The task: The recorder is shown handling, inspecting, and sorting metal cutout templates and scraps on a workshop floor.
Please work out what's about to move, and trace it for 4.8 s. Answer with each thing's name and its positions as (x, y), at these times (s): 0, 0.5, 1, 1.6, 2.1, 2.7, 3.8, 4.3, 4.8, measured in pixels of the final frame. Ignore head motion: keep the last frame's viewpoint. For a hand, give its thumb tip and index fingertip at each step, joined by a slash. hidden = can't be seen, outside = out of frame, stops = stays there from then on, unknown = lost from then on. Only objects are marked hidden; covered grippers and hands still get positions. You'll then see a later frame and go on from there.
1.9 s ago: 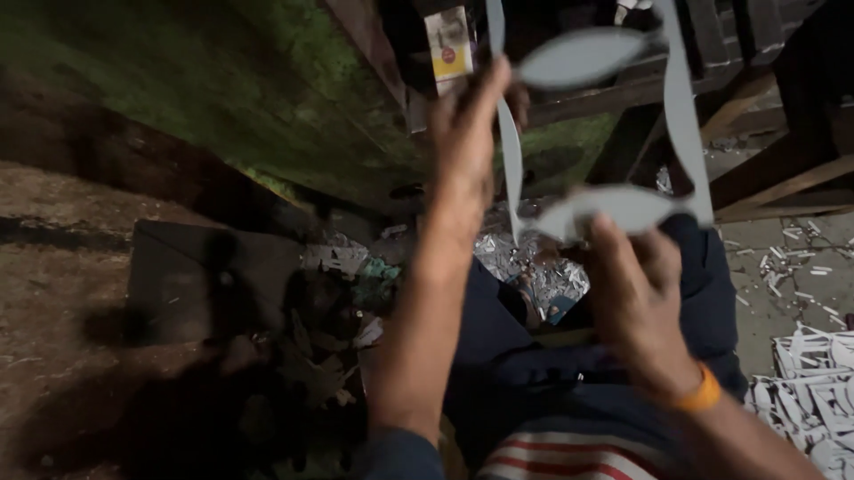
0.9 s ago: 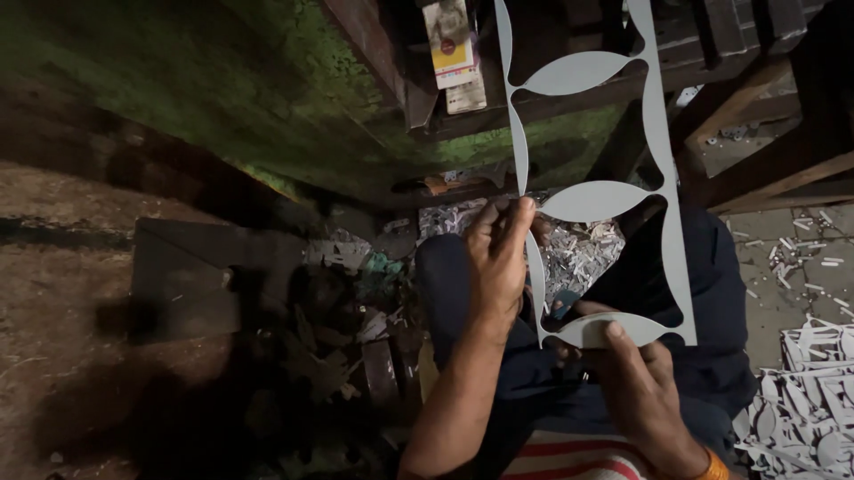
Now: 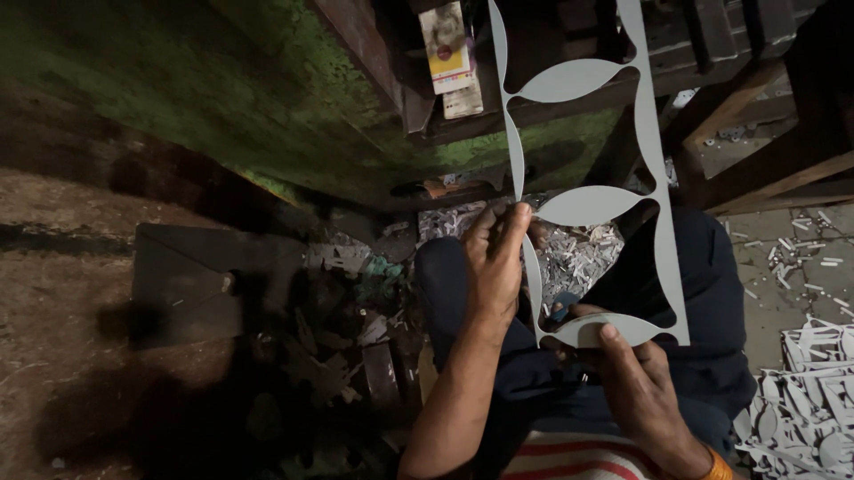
grey punched metal strip: (576, 123) (572, 123) (572, 116) (581, 103) (627, 187) (625, 179) outside hidden hidden
left hand: (522, 209)/(532, 211) (521, 206)/(531, 214) (499, 110)/(516, 114) outside (564, 155)/(566, 134) (628, 292)/(639, 263) outside (581, 261)/(576, 255) (566, 276)/(560, 280)
right hand: (611, 324)/(575, 314) (608, 322)/(570, 312) (605, 317)/(571, 305) (608, 319)/(579, 309) (730, 436)/(705, 401) (738, 428)/(724, 431) (817, 439)/(797, 429) (796, 303)/(783, 297) (598, 250)/(590, 246)

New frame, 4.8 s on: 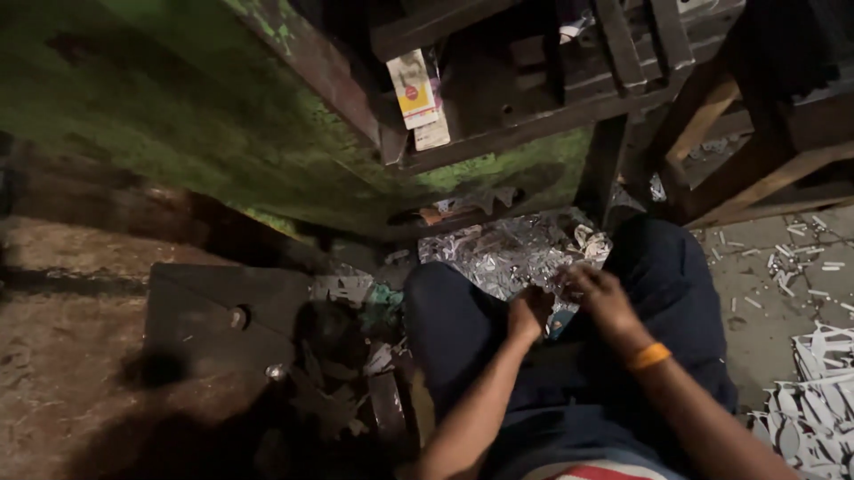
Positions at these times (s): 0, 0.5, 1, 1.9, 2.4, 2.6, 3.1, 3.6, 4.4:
grey punched metal strip: hidden hidden (463, 53) (463, 53) (463, 53) (483, 91) (494, 97) (484, 129) (504, 140)
right hand: (575, 269)/(569, 266) (562, 289)/(552, 290) (558, 288)/(552, 290) (543, 277)/(533, 275) (519, 163)/(511, 134) (517, 126)/(504, 139) (516, 112)/(508, 129) (536, 199)/(522, 200) (550, 238)/(535, 242)

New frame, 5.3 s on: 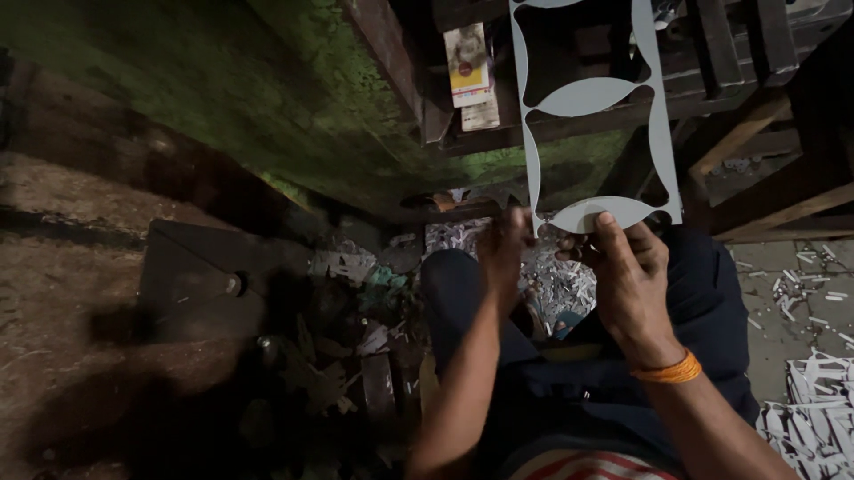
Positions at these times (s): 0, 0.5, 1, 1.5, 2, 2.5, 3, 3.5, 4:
grey punched metal strip: (590, 99) (595, 99) (607, 99) (596, 144) (588, 151) (585, 151) (601, 146) (627, 155) (673, 187)
left hand: (517, 214)/(530, 228) (531, 149)/(535, 169) (531, 154)/(542, 165) (545, 257)/(549, 266) (544, 266)/(548, 281) (540, 268)/(534, 289) (533, 96)/(537, 89) (558, 151)/(563, 144) (726, 343)/(729, 335)
right hand: (606, 216)/(583, 221) (609, 216)/(584, 219) (633, 238)/(599, 243) (628, 341)/(610, 339) (623, 344)/(607, 344) (626, 343)/(605, 340) (633, 337)/(616, 336) (672, 389)/(664, 382) (780, 437)/(758, 433)

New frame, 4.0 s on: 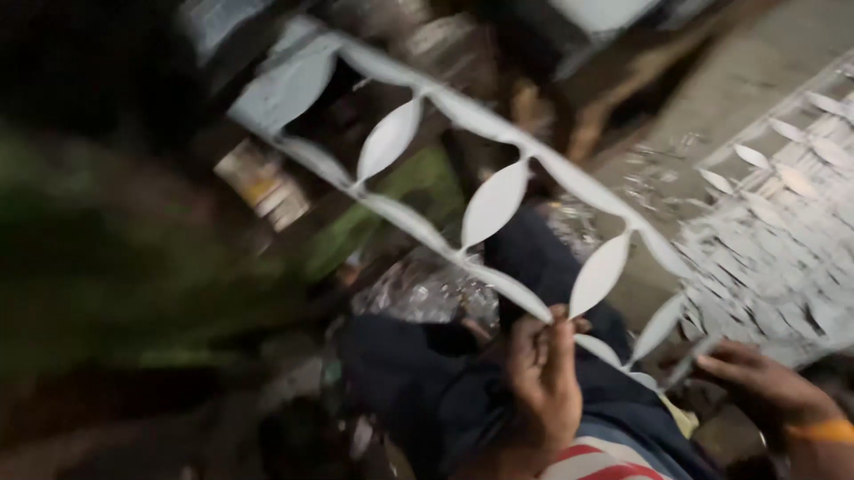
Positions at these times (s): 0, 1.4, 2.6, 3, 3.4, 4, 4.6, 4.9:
grey punched metal strip: (494, 207) outside hidden hidden hidden hidden hidden hidden
grey punched metal strip: hidden hidden hidden (318, 114) (318, 114) (318, 114) (318, 114) (358, 144)
left hand: (564, 326)/(566, 317) (726, 280)/(717, 261) (465, 311)/(461, 311) (469, 312)/(466, 311) (467, 315)/(466, 314) (461, 313)/(468, 311) (470, 316)/(468, 316) (470, 316)/(468, 316)
right hand: (696, 359)/(684, 363) (729, 363)/(709, 362) (485, 318)/(487, 316) (481, 324)/(481, 327) (476, 324)/(473, 321) (471, 319)/(471, 320) (353, 244)/(352, 223) (336, 206)/(343, 212)

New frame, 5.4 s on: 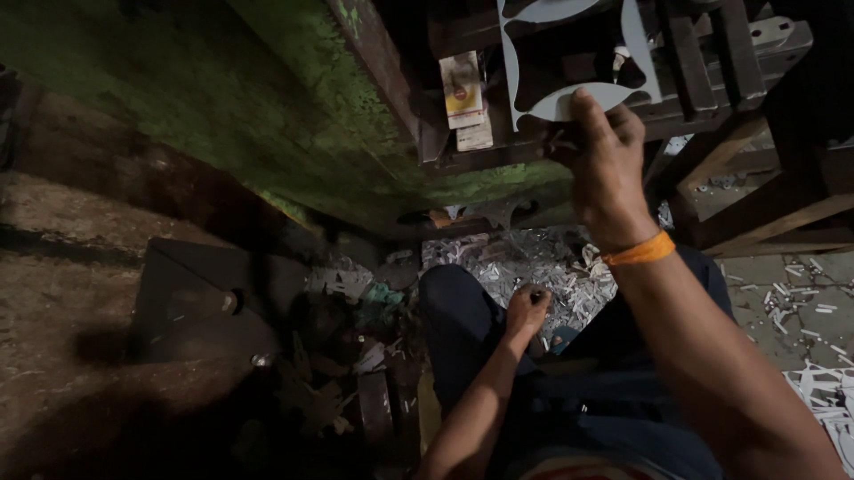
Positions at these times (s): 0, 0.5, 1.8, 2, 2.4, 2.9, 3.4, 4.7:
grey punched metal strip: (576, 60) (579, 116) (585, 118) (589, 108) (595, 112) (593, 157) (596, 160) (602, 159)
left hand: (549, 293)/(545, 291) (552, 292)/(548, 291) (552, 293)/(547, 292) (551, 293)/(548, 292) (551, 289)/(546, 287) (556, 286)/(549, 285) (556, 286)/(547, 286) (533, 102)/(536, 98)
right hand: (582, 92)/(571, 110) (597, 231)/(581, 231) (601, 229)/(579, 232) (608, 219)/(585, 222) (616, 241)/(595, 241) (625, 347)/(605, 347) (622, 352)/(605, 355) (625, 357)/(608, 357)

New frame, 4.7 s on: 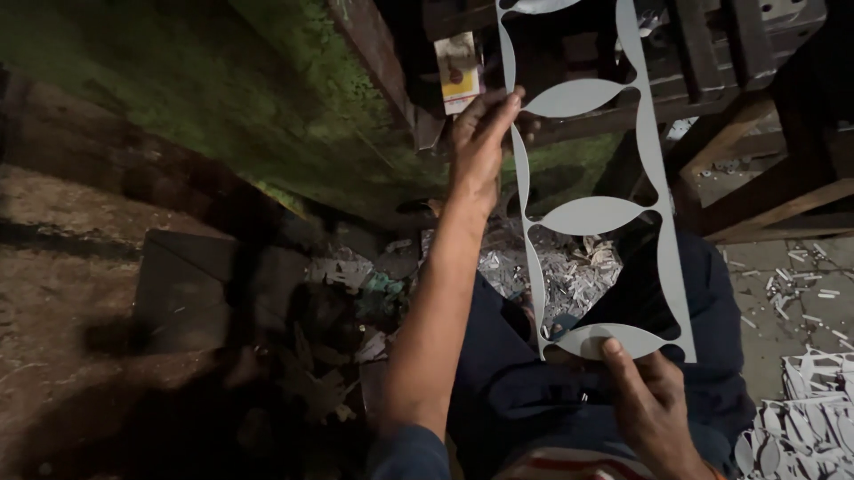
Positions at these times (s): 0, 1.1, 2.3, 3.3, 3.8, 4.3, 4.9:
grey punched metal strip: (584, 153) (681, 195) outside hidden hidden hidden hidden
left hand: (514, 100)/(518, 96) (701, 352)/(697, 342) outside (535, 245)/(533, 248) (546, 262)/(542, 261) stops
right hand: (615, 349)/(600, 349) (768, 435)/(753, 426) (800, 462)/(756, 440) (605, 253)/(590, 252) (566, 267)/(557, 269) stops

